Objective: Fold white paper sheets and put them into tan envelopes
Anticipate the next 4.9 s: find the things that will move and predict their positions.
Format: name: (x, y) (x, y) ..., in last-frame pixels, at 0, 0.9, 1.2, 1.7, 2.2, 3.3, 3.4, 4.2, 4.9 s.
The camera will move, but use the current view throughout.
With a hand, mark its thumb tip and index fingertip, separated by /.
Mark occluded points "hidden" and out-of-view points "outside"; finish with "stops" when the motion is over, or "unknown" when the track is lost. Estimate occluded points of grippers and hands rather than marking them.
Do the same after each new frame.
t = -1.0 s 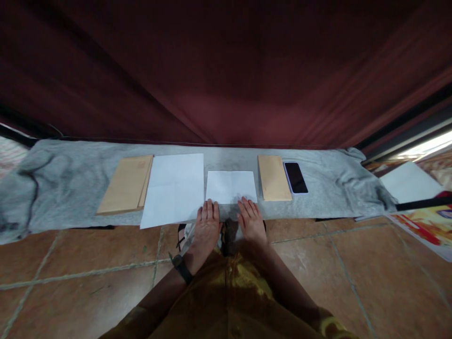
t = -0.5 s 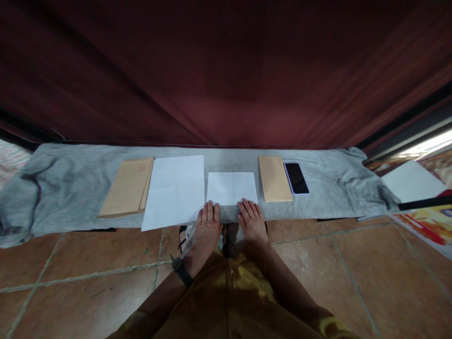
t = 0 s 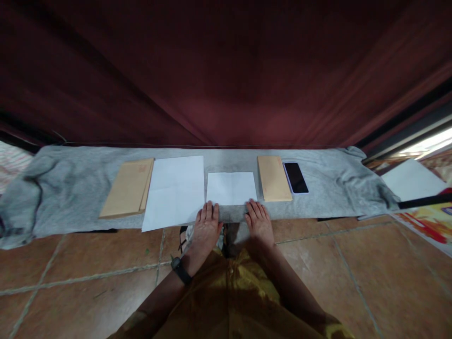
folded white paper sheet: (232, 188) (231, 188) (231, 188) (230, 188) (231, 188) (231, 188) (231, 188) (227, 191) (225, 198)
left hand: (219, 222)/(217, 205) (230, 224)/(230, 206) (229, 224)/(230, 206) (228, 224)/(231, 206) (226, 221)/(224, 205) (211, 199)/(209, 189) (212, 199)/(209, 190) (214, 205)/(209, 207) (228, 221)/(224, 215)
right hand: (247, 216)/(246, 204) (249, 214)/(248, 202) (255, 207)/(255, 197) (246, 214)/(244, 203) (240, 217)/(238, 204) (250, 217)/(248, 203) (250, 217)/(248, 203) (254, 216)/(251, 207) (241, 205)/(240, 207)

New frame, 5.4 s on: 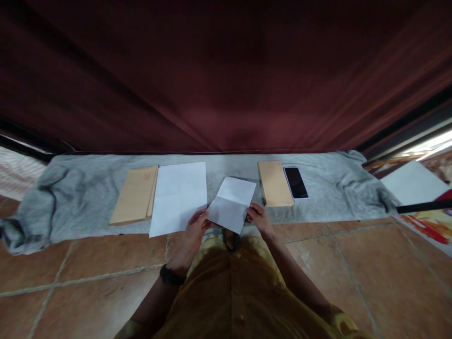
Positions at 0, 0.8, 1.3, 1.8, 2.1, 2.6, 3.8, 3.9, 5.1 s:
folded white paper sheet: (232, 203) (231, 201) (230, 203) (232, 207) (232, 207) (233, 197) stops
left hand: (209, 213)/(207, 212) (221, 223)/(219, 221) (222, 224)/(221, 222) (224, 227)/(223, 225) (217, 217)/(220, 222) (213, 211)/(219, 212) (230, 221)/(230, 206) (230, 221)/(231, 207) (227, 220)/(229, 208)
right hand: (246, 208)/(246, 209) (249, 207)/(246, 203) (254, 217)/(248, 209) (253, 220)/(245, 211) (253, 218)/(245, 209) (249, 207)/(248, 206) (249, 203)/(249, 203) (249, 203)/(249, 202) (235, 215)/(231, 207)

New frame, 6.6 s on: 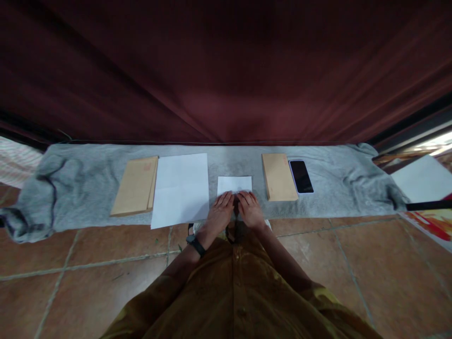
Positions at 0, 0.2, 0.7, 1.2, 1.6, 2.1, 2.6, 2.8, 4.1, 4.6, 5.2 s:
left hand: (230, 208)/(234, 197) (229, 207)/(232, 197) (223, 208)/(222, 198) (231, 208)/(233, 197) (232, 211)/(238, 199) (228, 211)/(230, 200) (231, 212)/(229, 199) (237, 213)/(237, 200) (237, 216)/(234, 202) (238, 217)/(236, 201) (232, 217)/(229, 200)
right hand: (240, 204)/(236, 196) (242, 203)/(239, 196) (247, 205)/(244, 196) (248, 206)/(245, 197) (239, 208)/(236, 198) (242, 209)/(239, 199) (247, 209)/(244, 199) (247, 210)/(244, 199) (249, 210)/(248, 199) (239, 210)/(235, 200) (245, 210)/(242, 199)

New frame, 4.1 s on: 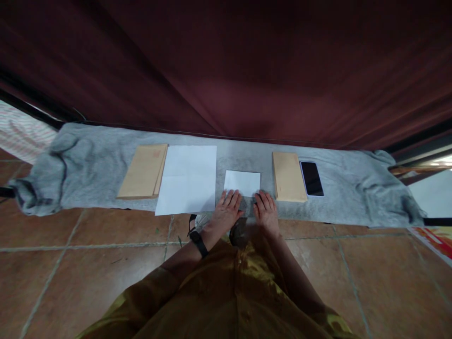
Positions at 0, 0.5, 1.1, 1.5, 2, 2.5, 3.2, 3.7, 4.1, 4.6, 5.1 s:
left hand: (243, 211)/(241, 197) (244, 212)/(243, 197) (238, 212)/(236, 195) (233, 208)/(231, 193) (243, 199)/(244, 190) (251, 191)/(254, 183) (254, 193)/(256, 183) (244, 206)/(248, 195) (242, 211)/(244, 198) (239, 210)/(240, 196) (235, 208)/(236, 195)
right hand: (256, 207)/(255, 196) (246, 205)/(242, 195) (252, 206)/(250, 195) (255, 206)/(253, 195) (256, 205)/(254, 195) (257, 205)/(254, 195) (257, 205)/(254, 195) (253, 205)/(250, 195) (250, 196)/(248, 187) (243, 193)/(240, 184) (240, 190)/(239, 181)

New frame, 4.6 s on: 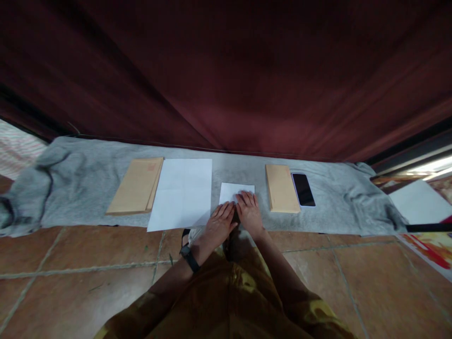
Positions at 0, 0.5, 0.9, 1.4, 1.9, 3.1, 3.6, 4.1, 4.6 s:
left hand: (235, 223)/(236, 208) (231, 221)/(231, 208) (228, 221)/(229, 208) (236, 220)/(237, 207) (234, 222)/(234, 208) (248, 225)/(247, 210) (236, 222)/(236, 207) (237, 223)/(237, 209) (235, 223)/(232, 207)
right hand: (239, 205)/(236, 196) (236, 203)/(234, 193) (247, 204)/(244, 195) (244, 215)/(238, 206) (245, 217)/(242, 208) (251, 218)/(249, 208) (248, 217)/(246, 207) (243, 218)/(241, 208) (248, 219)/(246, 208)

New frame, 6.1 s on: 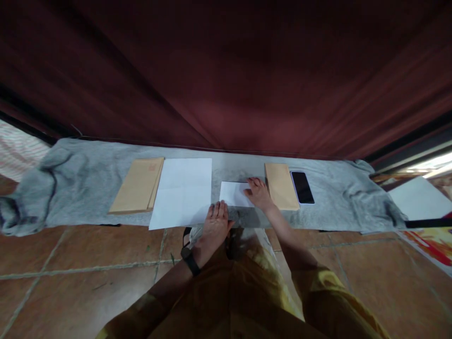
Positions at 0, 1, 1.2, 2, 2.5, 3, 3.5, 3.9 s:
left hand: (231, 221)/(226, 206) (248, 221)/(240, 199) (252, 220)/(242, 196) (230, 203)/(229, 194) (226, 204)/(225, 190) (232, 222)/(237, 211) (234, 221)/(237, 209) (235, 221)/(235, 210)
right hand: (246, 191)/(246, 182) (258, 191)/(254, 190) (249, 199)/(246, 194) (253, 217)/(249, 206) (243, 219)/(239, 208) stops

